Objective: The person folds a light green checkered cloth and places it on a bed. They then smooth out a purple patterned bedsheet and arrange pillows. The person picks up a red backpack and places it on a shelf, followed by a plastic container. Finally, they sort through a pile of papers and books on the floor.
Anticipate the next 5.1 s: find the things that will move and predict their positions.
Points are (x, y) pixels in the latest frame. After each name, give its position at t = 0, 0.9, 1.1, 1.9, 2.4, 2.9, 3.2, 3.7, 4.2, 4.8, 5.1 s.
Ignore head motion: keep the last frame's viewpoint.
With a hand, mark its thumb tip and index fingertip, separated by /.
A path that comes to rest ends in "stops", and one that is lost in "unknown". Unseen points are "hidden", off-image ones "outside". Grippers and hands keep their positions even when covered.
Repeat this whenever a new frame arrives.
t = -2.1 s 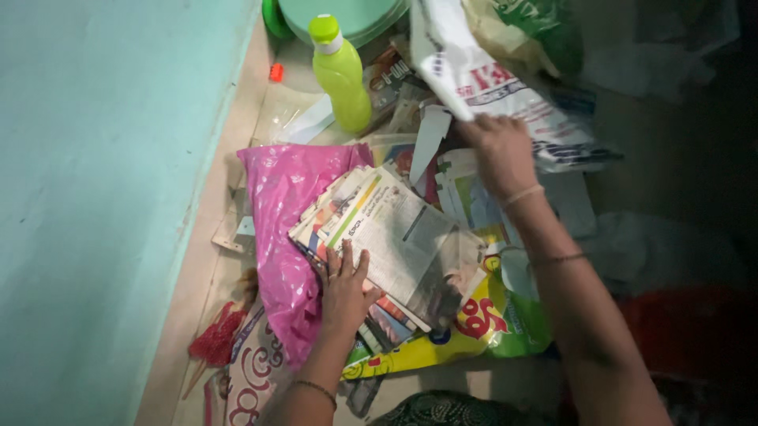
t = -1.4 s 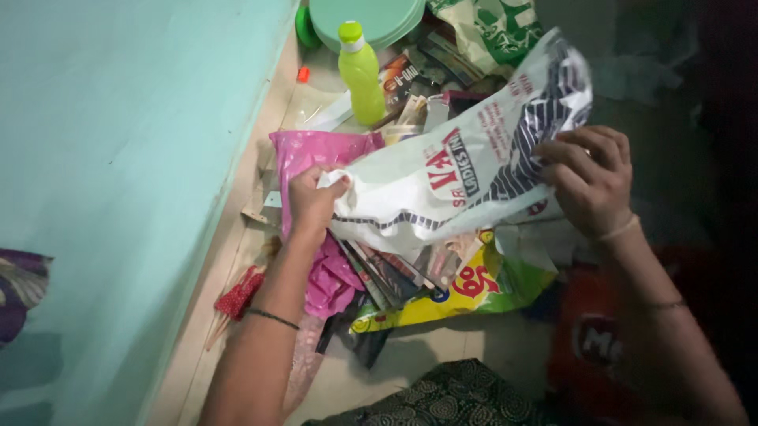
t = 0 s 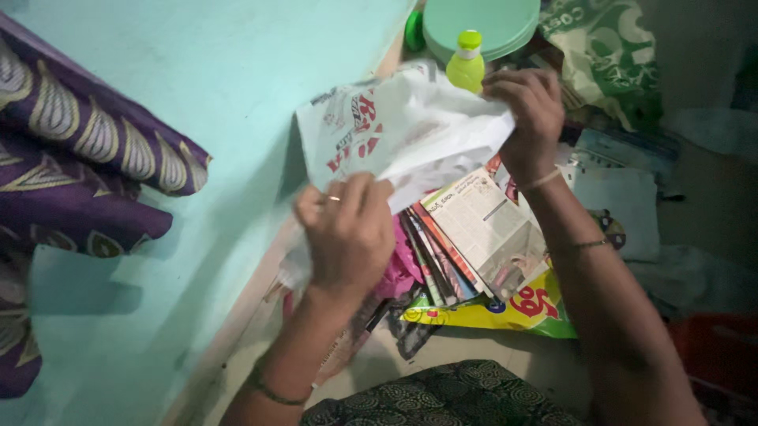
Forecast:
white printed plastic bag: (393, 130) (414, 148) (413, 150) (410, 149) (412, 147) (433, 148) (438, 144) (429, 144) stops
stack of folded newspapers with white text page: (476, 237) (479, 252) (480, 255) (485, 247) (495, 237) (505, 232) (508, 227) (519, 226) (511, 227) (521, 217) (529, 211)
left hand: (377, 202)/(383, 189) (402, 198)/(379, 135) (409, 193)/(388, 126) (426, 239)/(393, 204) (427, 242)/(393, 209) (419, 215)/(424, 196) (429, 212)/(437, 209) (419, 213)/(407, 172) (457, 210)/(404, 165) (474, 254)/(448, 196) (472, 254)/(449, 197)
right hand: (482, 104)/(489, 85) (492, 253)/(534, 230) (500, 255)/(551, 231) (503, 261)/(501, 265) (503, 253)/(504, 245) (508, 248)/(527, 239) (510, 249)/(549, 243) (547, 244)/(544, 243) (508, 240)/(531, 223) (519, 226)/(530, 221) (504, 222)/(506, 219)

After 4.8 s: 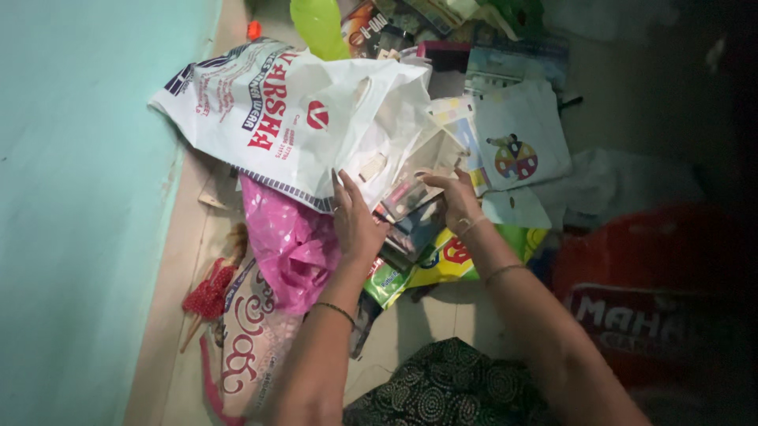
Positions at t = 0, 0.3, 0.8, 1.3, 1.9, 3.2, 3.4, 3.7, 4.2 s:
white printed plastic bag: (296, 118) (301, 113) (303, 116) (289, 115) (220, 117) (297, 153) (302, 144) (301, 142) (296, 143)
stack of folded newspapers with white text page: (420, 175) (430, 162) (457, 175) (536, 171) (375, 162) (334, 179) stops
newspaper bundle with blue and pink page: hidden hidden hidden (405, 217) (405, 217) (419, 213) (425, 180) (424, 183) (433, 190)
left hand: (390, 225)/(339, 171) (388, 226)/(341, 171) (325, 188)/(320, 152) (322, 175)/(301, 103) (278, 186)/(268, 140) (316, 207)/(291, 158) (313, 199)/(259, 152) (320, 205)/(253, 156) (340, 201)/(271, 164)
right hand: (429, 179)/(440, 169) (413, 178)/(416, 174) (476, 182)/(474, 178) (536, 182)/(516, 187) (464, 146)/(463, 150) (441, 200)/(459, 171) (443, 182)/(464, 155) (429, 196)/(459, 180) (422, 195)/(437, 179)

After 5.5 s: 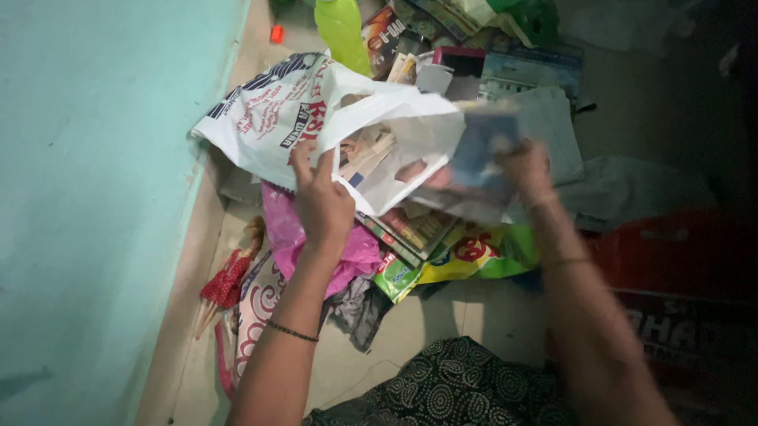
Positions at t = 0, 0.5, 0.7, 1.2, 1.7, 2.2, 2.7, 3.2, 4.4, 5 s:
white printed plastic bag: (322, 128) (305, 131) (294, 132) (294, 134) (294, 134) (294, 134) (325, 137) (334, 139) (310, 119) (318, 122)
newspaper bundle with blue and pink page: (471, 160) (494, 164) (535, 88) (398, 73) (392, 181) (444, 151) (538, 145) (510, 182) (388, 169) (365, 142)
left hand: (334, 185)/(333, 142) (355, 193)/(347, 119) (340, 192)/(337, 117) (305, 155)/(337, 144) (366, 177)/(342, 164) (423, 174)/(387, 138) (417, 222)/(416, 190) (392, 217)/(396, 211) (364, 208)/(366, 166) (347, 181)/(303, 132)
right hand: (494, 153)/(504, 145) (574, 124)/(565, 120) (622, 89)/(607, 88) (478, 98)/(475, 103) (435, 199)/(434, 190) (469, 183)/(450, 176) (588, 156)/(585, 158) (561, 196)/(563, 206) (399, 164)/(404, 150) (452, 184)/(474, 166)

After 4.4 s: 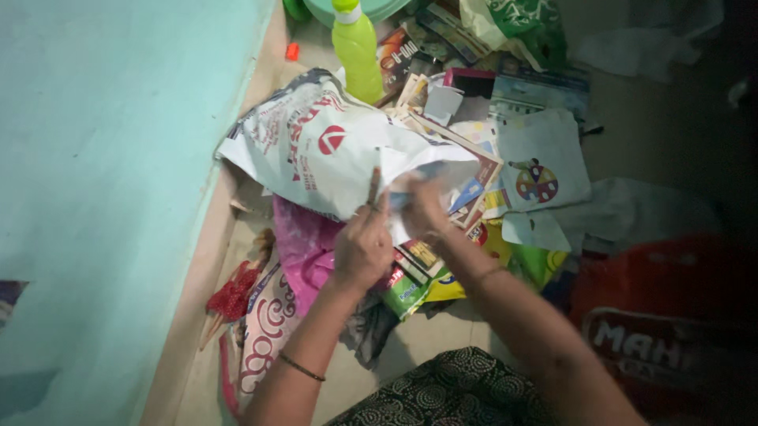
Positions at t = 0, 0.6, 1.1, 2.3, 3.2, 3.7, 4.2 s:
newspaper bundle with blue and pink page: (405, 193) (385, 167) (385, 167) (385, 167) (385, 167) (385, 167) hidden
small blue and white card pack: (465, 195) (466, 195) (500, 145) hidden hidden hidden hidden
cream hoops with paper leaflets: (433, 225) (433, 225) (433, 225) (418, 222) (459, 204) (556, 183) (425, 192)
left hand: (375, 226)/(379, 186) (360, 200)/(319, 151) (346, 212)/(345, 152) (343, 203)/(299, 148) (366, 207)/(322, 153) (371, 205)/(351, 146) (347, 227)/(361, 171)
right hand: (408, 183)/(413, 169) (459, 204)/(481, 187) (534, 163)/(539, 156) (422, 195)/(432, 184) (480, 211)/(490, 200) (576, 189)/(563, 174) (457, 185)/(444, 180)

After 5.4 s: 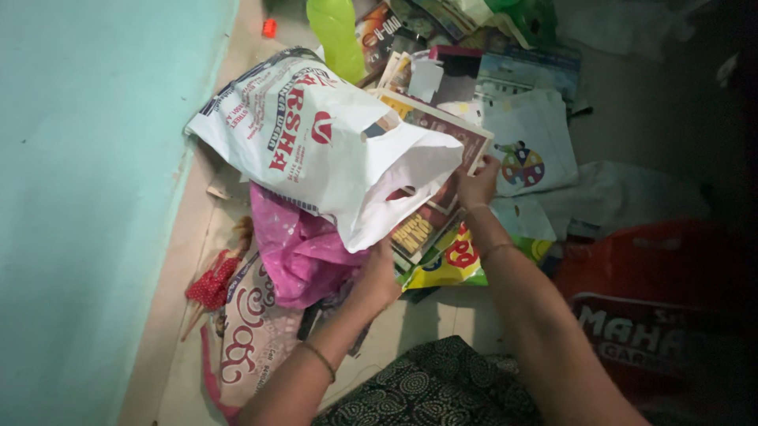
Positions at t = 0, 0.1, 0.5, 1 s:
newspaper stack with maroon page: (441, 189) (441, 195) (441, 211) (478, 186)
left hand: (402, 270)/(404, 249) (406, 258)/(398, 237) (395, 218)/(388, 210) (451, 223)/(440, 218)
right hand: (457, 168)/(479, 155) (456, 178)/(469, 162) (442, 212)/(447, 193) (470, 185)/(470, 175)

